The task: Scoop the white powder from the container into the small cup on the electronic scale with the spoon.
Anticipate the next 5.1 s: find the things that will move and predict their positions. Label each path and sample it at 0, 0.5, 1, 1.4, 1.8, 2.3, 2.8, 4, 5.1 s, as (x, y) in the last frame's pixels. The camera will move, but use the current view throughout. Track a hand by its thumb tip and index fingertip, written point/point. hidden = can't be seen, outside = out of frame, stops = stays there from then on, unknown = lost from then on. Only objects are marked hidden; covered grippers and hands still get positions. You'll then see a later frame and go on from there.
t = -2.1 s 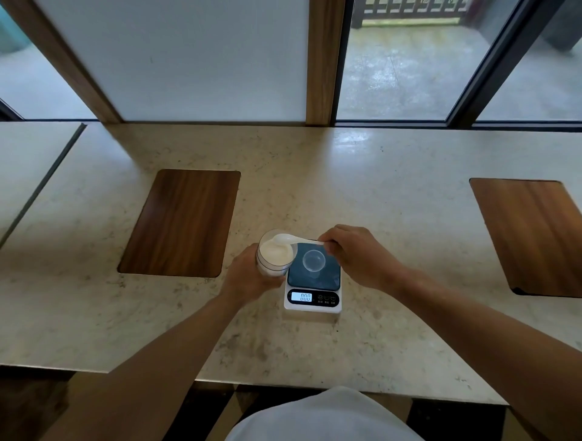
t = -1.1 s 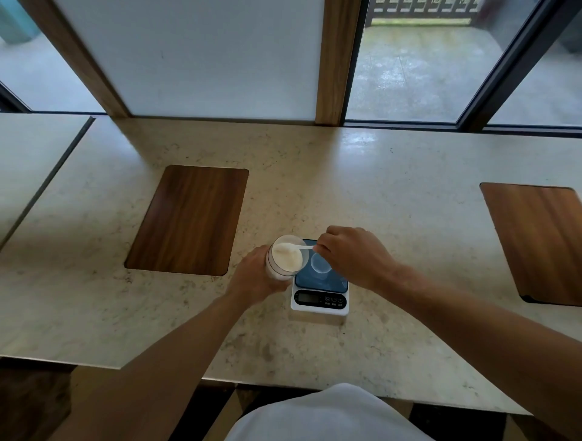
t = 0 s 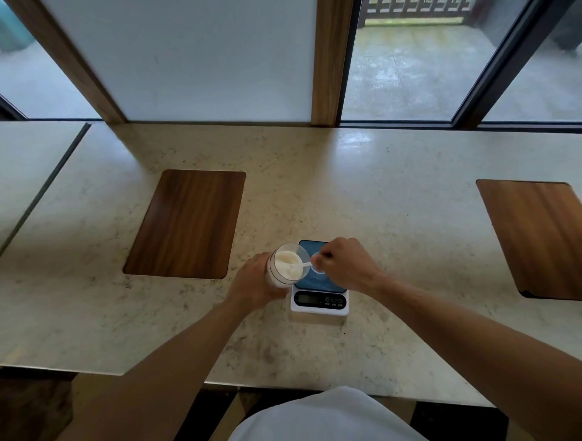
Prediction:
clear powder container with blue base: (287, 266) (286, 264) (280, 263) (268, 268) (267, 274) (265, 276) (268, 273) (281, 270) (284, 273)
small white plastic spoon: (305, 265) (308, 258) (318, 248) (335, 257) (340, 264) (337, 262) (337, 259) (296, 264) (302, 269)
left hand: (293, 289)/(281, 255) (293, 286)/(281, 257) (288, 286)/(276, 257) (277, 291)/(264, 262) (275, 298)/(260, 265) (274, 299)/(260, 268) (276, 296)/(263, 266) (290, 290)/(278, 262) (289, 294)/(279, 264)
right hand: (315, 255)/(323, 272) (321, 249)/(324, 265) (340, 238)/(340, 256) (353, 248)/(352, 265) (356, 257)/(355, 272) (351, 255)/(349, 269) (347, 252)/(352, 267) (307, 266)/(313, 268) (310, 258)/(318, 276)

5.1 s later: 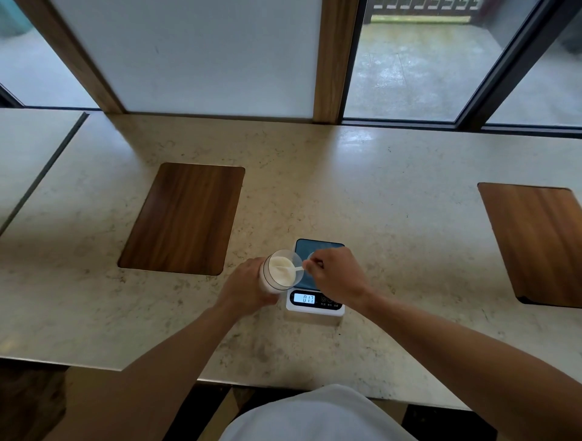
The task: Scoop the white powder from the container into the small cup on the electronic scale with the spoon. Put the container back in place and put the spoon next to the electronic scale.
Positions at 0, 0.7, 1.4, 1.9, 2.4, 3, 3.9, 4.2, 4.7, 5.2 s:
clear powder container with blue base: (280, 272) (278, 272) (276, 267) (267, 268) (265, 267) (267, 267) (271, 259) (270, 246) (253, 205) (237, 157)
small white plastic spoon: (298, 268) (299, 268) (313, 253) (335, 257) (336, 259) (336, 259) (340, 252) (327, 241) (295, 197) (279, 164)
left hand: (285, 293)/(276, 262) (284, 290)/(275, 265) (280, 289)/(273, 263) (272, 291)/(261, 263) (272, 291)/(260, 262) (273, 290)/(262, 263) (281, 282)/(270, 254) (281, 269)/(271, 244) (267, 224)/(255, 206) (249, 173)/(236, 157)
right hand: (307, 258)/(315, 276) (311, 258)/(312, 276) (335, 244)/(333, 260) (353, 250)/(350, 264) (353, 253)/(352, 269) (346, 255)/(351, 264) (360, 257)/(351, 268) (344, 251)/(334, 260) (309, 207)/(302, 212) (281, 175)/(280, 178)

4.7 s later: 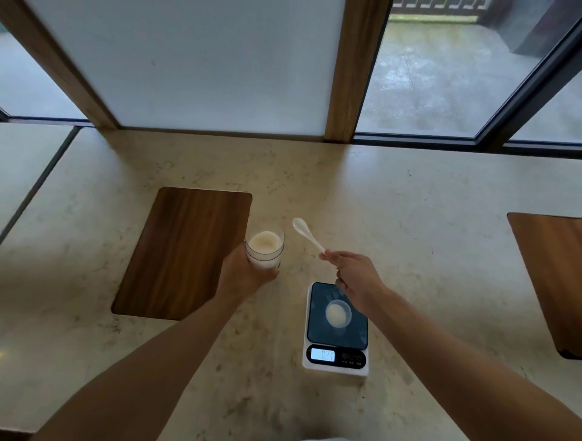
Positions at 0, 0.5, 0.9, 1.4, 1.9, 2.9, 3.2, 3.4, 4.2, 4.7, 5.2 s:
clear powder container with blue base: (265, 248) (244, 186) (240, 163) (235, 154) (236, 161) stops
small white plastic spoon: (313, 240) (292, 196) (274, 171) (273, 171) (272, 169) (296, 185) (329, 216) (358, 249) (382, 330) (376, 333) (376, 332)
left hand: (281, 271)/(266, 249) (259, 206)/(244, 186) (254, 180)/(238, 164) (252, 169)/(235, 153) (249, 176)/(226, 152) (255, 193)/(221, 171) (282, 230)/(246, 196) (303, 265)/(271, 225) (317, 359)/(292, 308) (312, 361)/(289, 310) (311, 359)/(290, 310)
right hand: (328, 252)/(320, 258) (294, 209)/(293, 213) (276, 183)/(274, 190) (274, 181)/(272, 185) (274, 179)/(273, 181) (296, 198)/(296, 201) (331, 231)/(331, 234) (360, 264)/(359, 267) (382, 347)/(381, 357) (376, 349)/(379, 363) (376, 348)/(378, 359)

